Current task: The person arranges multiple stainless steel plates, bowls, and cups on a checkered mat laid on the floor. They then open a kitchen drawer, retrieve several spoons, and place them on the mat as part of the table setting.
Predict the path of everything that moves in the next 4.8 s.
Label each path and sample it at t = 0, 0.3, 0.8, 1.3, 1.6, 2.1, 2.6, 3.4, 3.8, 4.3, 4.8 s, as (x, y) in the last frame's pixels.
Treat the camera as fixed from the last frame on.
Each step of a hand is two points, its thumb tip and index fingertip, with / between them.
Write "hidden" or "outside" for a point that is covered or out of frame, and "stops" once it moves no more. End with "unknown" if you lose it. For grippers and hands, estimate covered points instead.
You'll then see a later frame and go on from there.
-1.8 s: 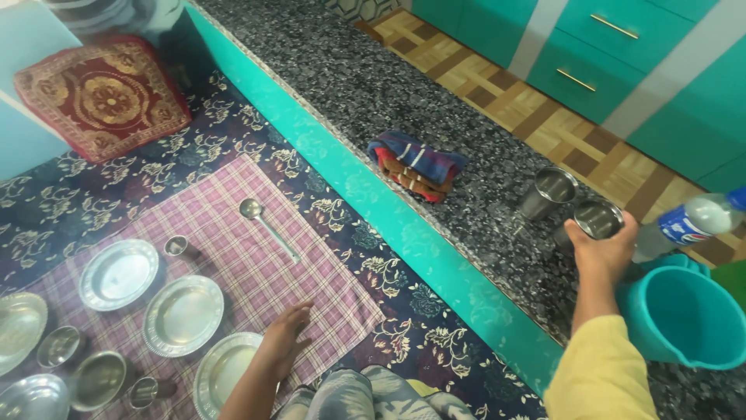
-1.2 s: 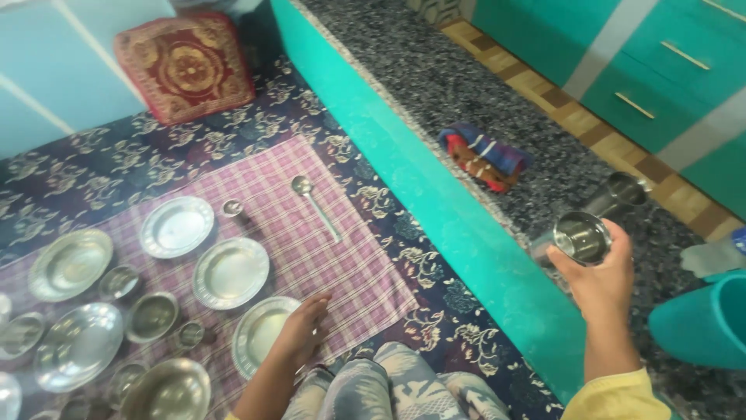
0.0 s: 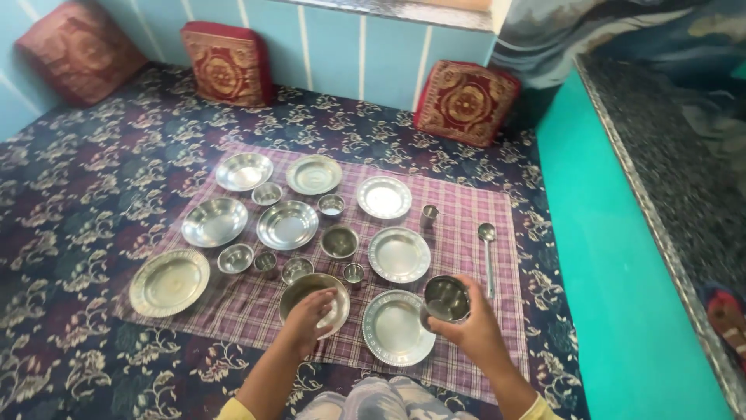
stainless steel tumbler: (445, 301) (431, 286) (367, 270) (289, 304) (282, 309) (308, 262) (283, 236) (291, 187) (315, 179) (306, 170) (288, 183)
left hand: (326, 297)/(335, 291) (321, 298)/(327, 291) (249, 321)/(255, 311) (143, 386)/(159, 372) (157, 366)/(173, 354) (199, 310)/(209, 302) (157, 283)/(171, 279) (132, 255)/(147, 253) (168, 232)/(179, 233) (206, 226)/(215, 230) (223, 223)/(230, 227)
right hand: (429, 324)/(453, 280) (421, 310)/(436, 259) (359, 295)/(372, 247) (274, 329)/(300, 278) (268, 338)/(295, 285) (298, 286)/(315, 240) (270, 254)/(297, 217) (278, 198)/(306, 175) (304, 191)/(328, 167) (292, 183)/(317, 162) (273, 192)/(300, 171)

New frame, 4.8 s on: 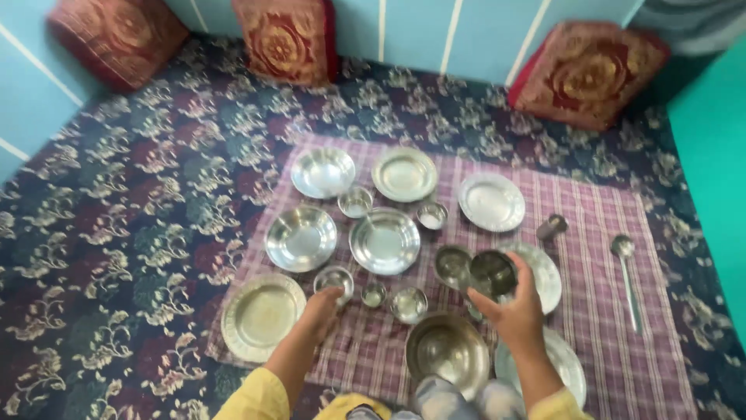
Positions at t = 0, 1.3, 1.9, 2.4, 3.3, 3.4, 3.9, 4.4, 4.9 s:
stainless steel tumbler: (491, 276) (457, 333) (451, 324) (438, 295) (397, 197) (395, 196) (390, 200) (389, 200) (372, 210)
left hand: (339, 291)/(340, 289) (362, 247)/(353, 253) (365, 263)/(370, 270) (331, 307)/(325, 304) (338, 315)/(318, 300) (338, 314)/(318, 299) (338, 316)/(317, 303) (337, 316)/(317, 302) (330, 326)/(308, 307)
right hand: (467, 291)/(504, 253) (436, 332)/(461, 302) (432, 322)/(454, 293) (421, 295)/(440, 266) (385, 201)/(399, 180) (383, 199)/(398, 180) (380, 203)/(393, 182) (379, 204)/(392, 180) (424, 216)/(433, 209)

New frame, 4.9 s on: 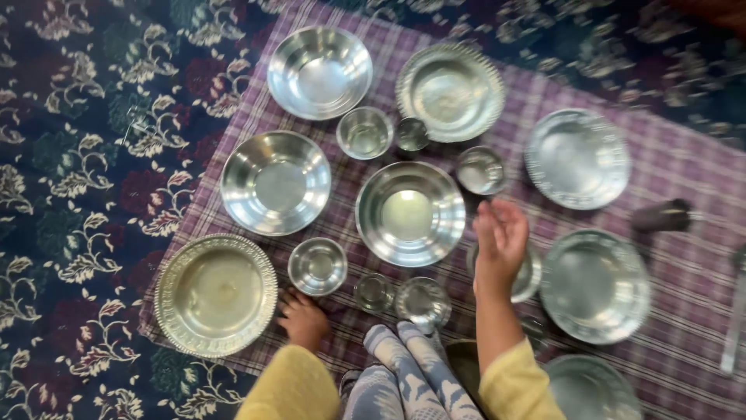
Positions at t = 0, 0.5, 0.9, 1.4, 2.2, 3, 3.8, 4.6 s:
left hand: (319, 320)/(291, 291) (292, 361)/(293, 358) (264, 372)/(263, 340) (230, 370)/(250, 328) outside outside outside outside
right hand: (484, 220)/(503, 204) (628, 414)/(620, 394) outside outside outside outside unknown

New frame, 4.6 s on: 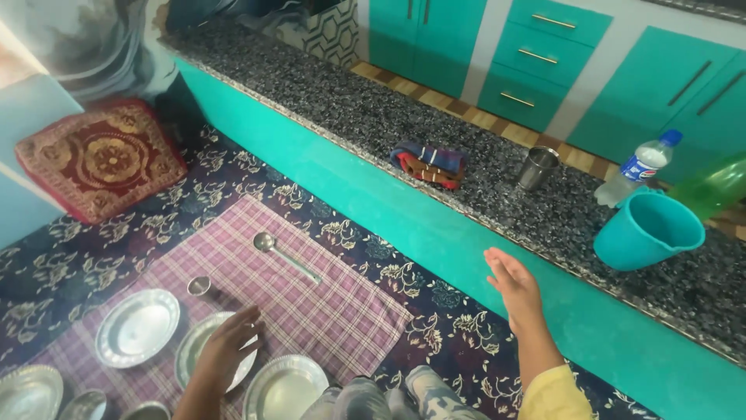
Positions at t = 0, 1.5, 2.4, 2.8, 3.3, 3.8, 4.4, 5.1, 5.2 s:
stainless steel tumbler: (537, 168) (524, 161) (506, 162) (464, 176) (412, 211) (350, 272) (306, 344) (258, 316) (245, 319)
left hand: (245, 326)/(253, 310) (280, 313)/(281, 311) (265, 338)/(265, 332) (260, 365)/(261, 353) outside outside outside outside outside
right hand: (496, 260)/(492, 252) (514, 160)/(548, 143) (503, 160)/(523, 139) (467, 177)/(476, 149) (419, 218)/(415, 189) (353, 301)/(343, 254) (303, 400)/(287, 339) (264, 347)/(232, 310) (253, 353)/(218, 318)

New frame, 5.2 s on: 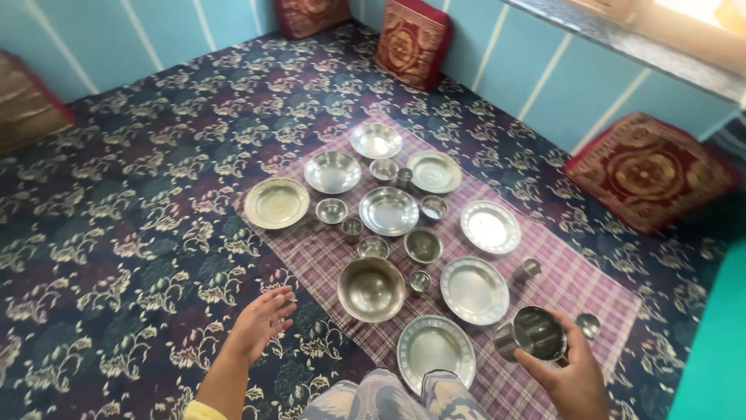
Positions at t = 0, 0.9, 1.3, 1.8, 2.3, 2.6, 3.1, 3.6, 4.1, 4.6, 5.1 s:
stainless steel tumbler: (532, 335) (384, 253) (386, 233) (396, 203) (328, 190) (306, 189) (305, 147) (293, 132) (270, 132) (293, 114) (315, 103)
left hand: (281, 297)/(289, 289) (180, 260)/(194, 256) (198, 243)/(211, 238) (206, 241)/(217, 237) (142, 227)/(157, 225) (115, 212)/(131, 211) (143, 188)/(157, 187) (131, 174)/(144, 175) (83, 156)/(99, 158) (94, 152)/(110, 154) (158, 130)/(169, 133)
right hand: (519, 354)/(544, 316) (369, 268)/(399, 239) (373, 248)/(402, 216) (384, 217)/(407, 187) (315, 201)/(342, 176) (288, 198)/(323, 175) (291, 158)/(317, 133) (279, 143)/(307, 120) (249, 140)/(290, 122) (276, 120)/(312, 106) (301, 109)/(329, 94)

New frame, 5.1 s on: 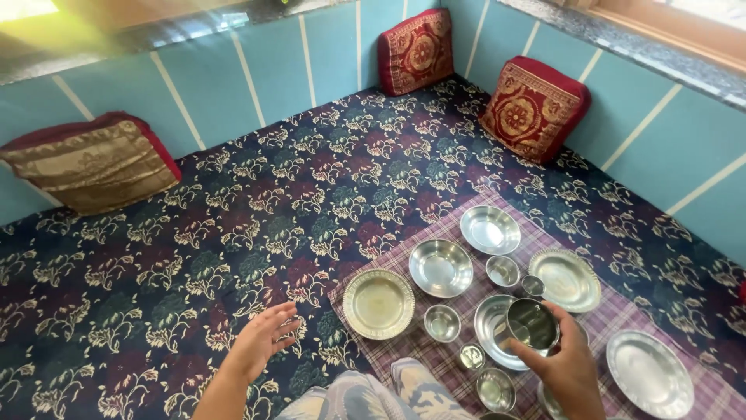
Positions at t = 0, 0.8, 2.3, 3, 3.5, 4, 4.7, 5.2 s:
stainless steel tumbler: (528, 327) (467, 309) (408, 234) (397, 235) (394, 238) (395, 239) (391, 245) (391, 245)
left hand: (282, 312)/(291, 305) (252, 265)/(264, 261) (326, 290)/(322, 272) (318, 312)/(317, 296) (318, 304)/(314, 294) (322, 312)/(315, 298) (309, 301)/(306, 287) (325, 276)/(328, 259)
right hand: (511, 344)/(544, 306) (443, 317)/(488, 297) (400, 243)/(418, 225) (390, 244)/(405, 229) (387, 246)/(401, 231) (387, 247)/(403, 230) (392, 252)/(409, 239) (396, 280)/(411, 270)

